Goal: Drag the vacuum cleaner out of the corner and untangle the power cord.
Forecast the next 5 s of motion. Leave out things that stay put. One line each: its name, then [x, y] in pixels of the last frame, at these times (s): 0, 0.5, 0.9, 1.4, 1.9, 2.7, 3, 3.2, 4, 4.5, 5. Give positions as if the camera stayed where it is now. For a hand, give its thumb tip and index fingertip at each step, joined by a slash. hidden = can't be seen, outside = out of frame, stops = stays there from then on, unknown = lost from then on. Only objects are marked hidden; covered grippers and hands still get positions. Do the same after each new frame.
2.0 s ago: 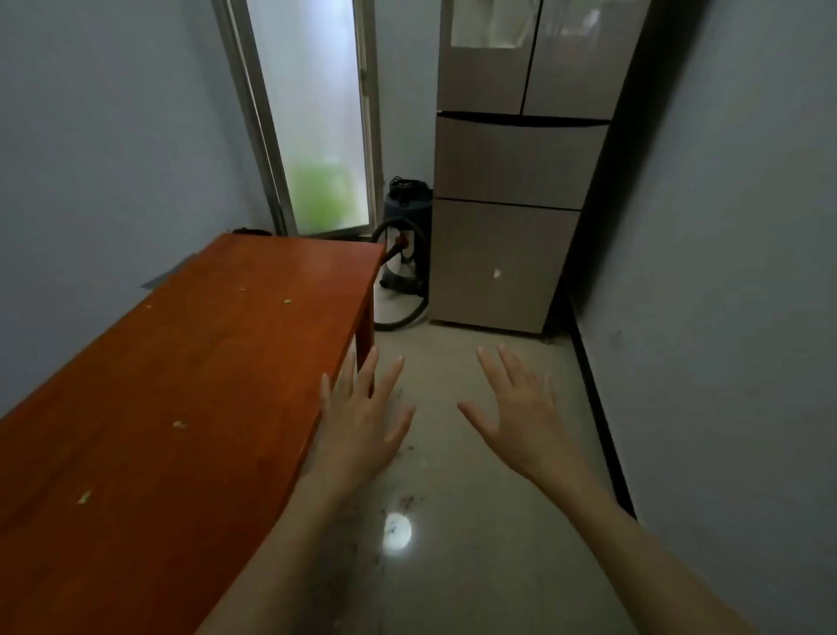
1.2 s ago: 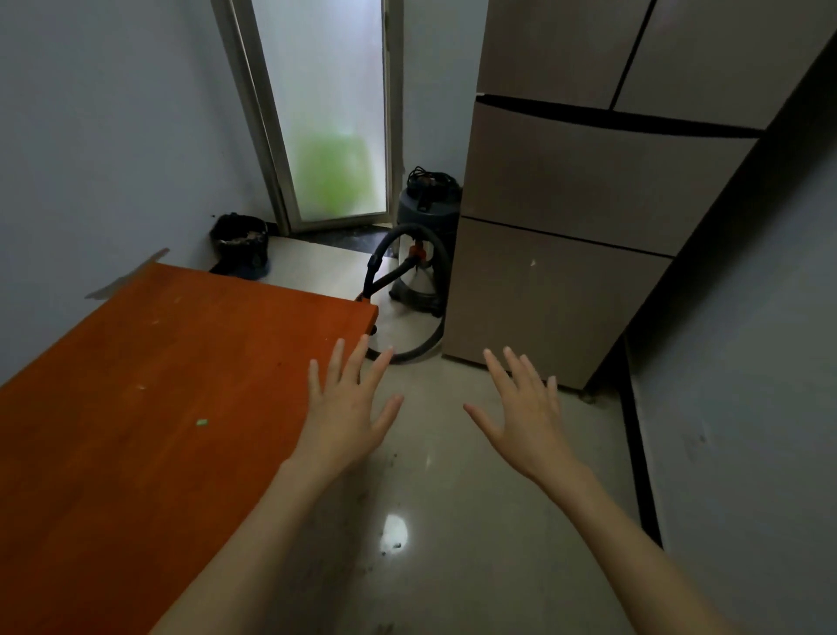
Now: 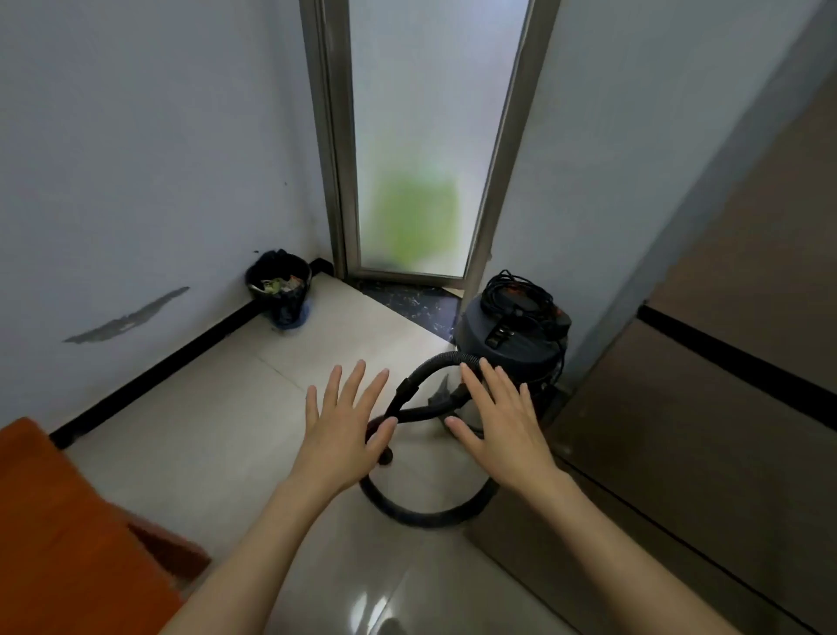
gray canister vacuum cleaner: [513, 347] [513, 347] [513, 347] [513, 347] [511, 351] [454, 381] [424, 397] [406, 406] [369, 447] [388, 511] [382, 524]
left hand: [394, 416]/[383, 363] [405, 309]/[401, 283] [423, 282]/[418, 282] [450, 293]/[460, 291] [497, 299]/[512, 297] [438, 325]/[456, 327] [404, 337]/[426, 342] [387, 343]/[409, 351] [362, 377]/[381, 397] [379, 436]/[403, 462] [378, 458]/[399, 477]
right hand: [447, 410]/[463, 355] [444, 306]/[459, 275] [464, 283]/[484, 272] [506, 306]/[499, 317] [517, 304]/[501, 313] [452, 333]/[447, 342] [414, 350]/[413, 358] [392, 355]/[389, 362] [356, 383]/[362, 389] [371, 460]/[378, 457] [371, 480]/[368, 474]

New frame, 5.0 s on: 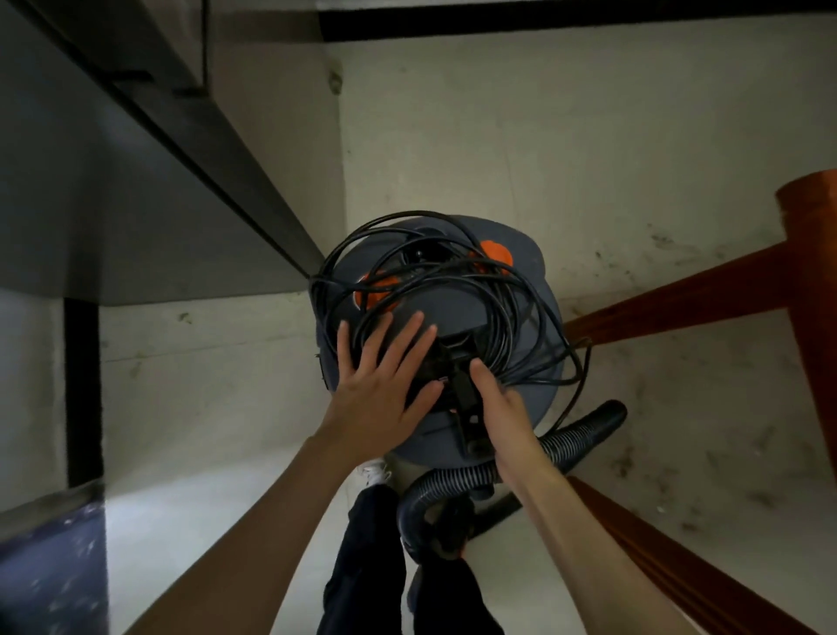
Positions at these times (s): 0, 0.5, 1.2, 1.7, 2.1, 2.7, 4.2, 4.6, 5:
gray canister vacuum cleaner: [441, 340] [452, 360] [463, 295] [456, 176] [472, 104] [484, 2] outside outside outside
left hand: [437, 375]/[424, 330] [445, 395]/[429, 349] [453, 302]/[452, 256] [438, 142]/[447, 110] [461, 48]/[458, 27] outside outside outside outside
right hand: [466, 359]/[456, 374] [477, 385]/[460, 398] [477, 303]/[462, 313] [463, 161]/[440, 179] [483, 71]/[461, 90] outside outside outside outside

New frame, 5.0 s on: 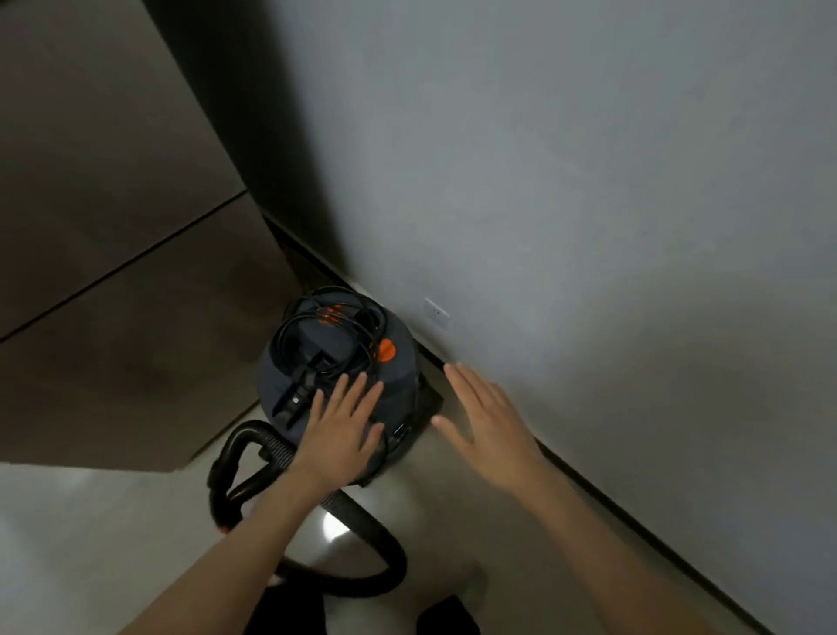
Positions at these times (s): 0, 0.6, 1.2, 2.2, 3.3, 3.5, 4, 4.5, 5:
gray canister vacuum cleaner: [340, 380] [340, 380] [338, 374] [275, 387] [269, 380] stops
black power cord: [330, 330] [330, 330] [330, 330] [330, 330] [220, 350] [220, 344] [223, 332] [219, 336] [181, 414]
left hand: [380, 424]/[377, 376] [346, 388]/[324, 365] [357, 384]/[337, 369] [270, 390]/[256, 380] [238, 409]/[214, 411] [214, 396]/[220, 393] [230, 385]/[229, 376] [180, 363]/[173, 347] [163, 443]/[147, 429]
right hand: [438, 415]/[444, 361] [383, 376]/[391, 336] [383, 385]/[381, 331] [303, 408]/[316, 348] [272, 370]/[268, 356] [235, 370]/[234, 362] [219, 365]/[221, 373] [215, 391]/[201, 387] [192, 463]/[189, 450]

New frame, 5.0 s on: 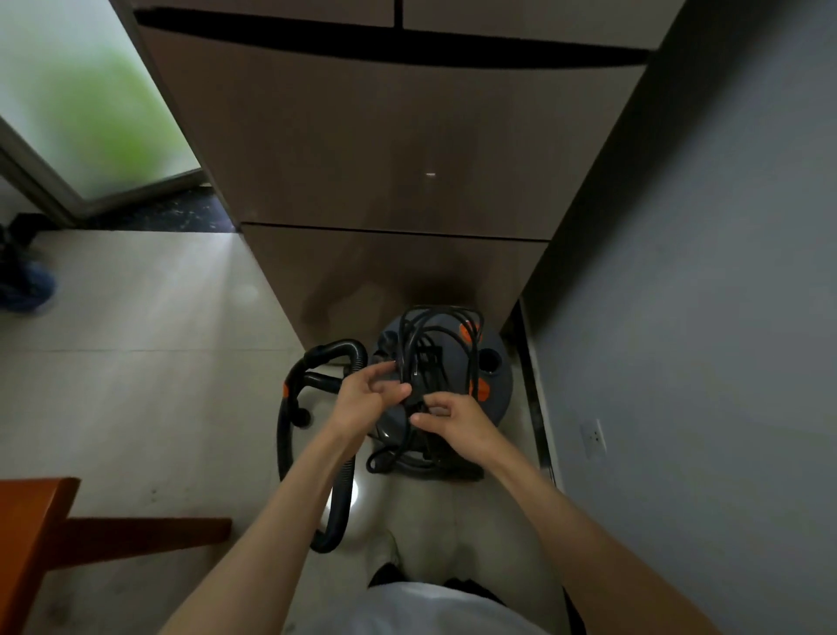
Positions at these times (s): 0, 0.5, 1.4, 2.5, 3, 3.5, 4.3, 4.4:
black power cord: [434, 382] [455, 393] [483, 400] [483, 418] [470, 408] [472, 436] [491, 465] [497, 468]
left hand: [406, 387]/[397, 365] [421, 404]/[414, 397] [447, 409]/[439, 404] [453, 421]/[445, 402] [439, 408]/[434, 388] [443, 427]/[427, 414] [435, 429]/[436, 413] [438, 436]/[438, 410]
right hand: [411, 417]/[408, 403] [434, 404]/[429, 395] [453, 397]/[445, 398] [487, 351]/[486, 352] [452, 407]/[448, 401] [491, 355]/[475, 346] [469, 410]/[473, 429] [474, 402]/[474, 425]

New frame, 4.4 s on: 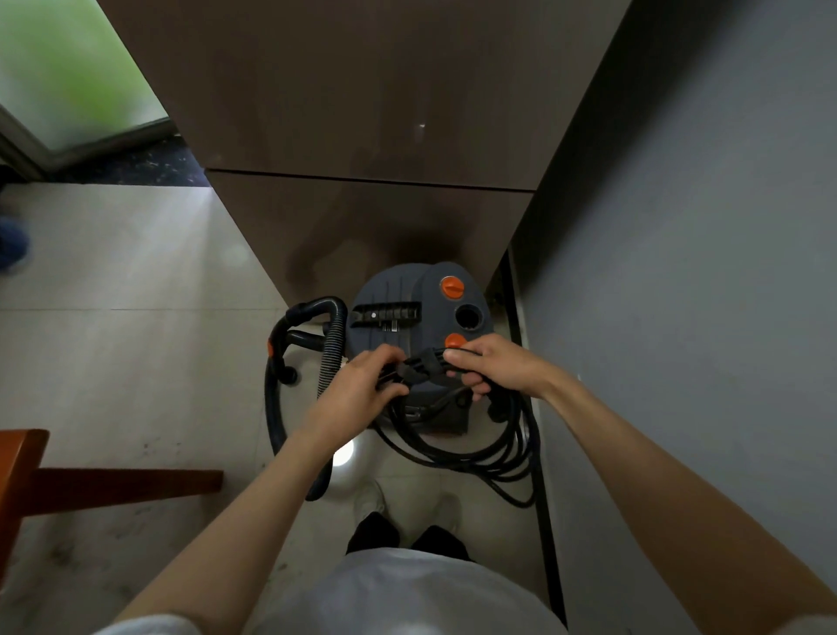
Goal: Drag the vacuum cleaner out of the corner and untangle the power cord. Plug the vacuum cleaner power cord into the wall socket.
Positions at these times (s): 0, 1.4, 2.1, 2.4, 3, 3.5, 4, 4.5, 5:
black power cord: [464, 419] [465, 433] [450, 421] [456, 414] [513, 492] [528, 544] [513, 509] [478, 462] [469, 473]
left hand: [405, 387]/[405, 362] [440, 388]/[439, 374] [425, 382]/[425, 374] [430, 393]/[436, 372] [500, 468]/[501, 439] [648, 503]/[657, 527] [593, 473]/[596, 484] [511, 474]/[511, 476] [515, 429]/[515, 433]
right hand: [440, 353]/[441, 376] [473, 355]/[469, 394] [467, 365]/[457, 394] [489, 371]/[490, 412] [591, 458]/[580, 460] [690, 480]/[681, 453] [655, 404]/[644, 406] [574, 406]/[566, 405] [536, 404]/[536, 403]

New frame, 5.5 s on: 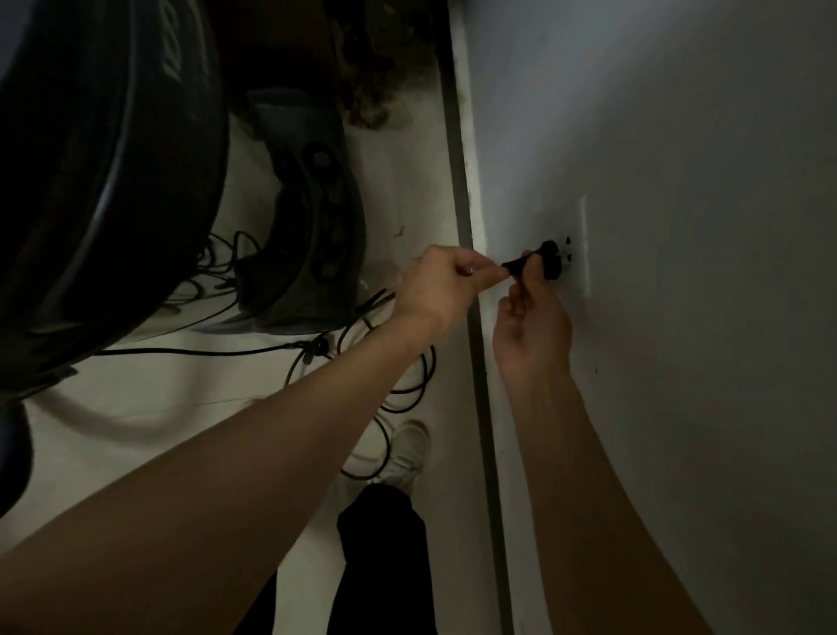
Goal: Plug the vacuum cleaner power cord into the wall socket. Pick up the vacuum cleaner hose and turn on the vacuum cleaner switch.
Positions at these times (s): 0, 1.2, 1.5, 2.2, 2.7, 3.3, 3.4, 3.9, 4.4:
black power cord: [390, 360] [396, 358] [393, 363] [324, 405] stops
black ribbed vacuum hose: [13, 458] [13, 458] [13, 458] [13, 458] [13, 458] outside outside outside outside
left hand: [506, 267]/[501, 267] [528, 246]/[526, 261] [509, 258]/[514, 266] unknown
right hand: [523, 262]/[519, 259] [541, 252]/[538, 246] [536, 270]/[513, 271] unknown

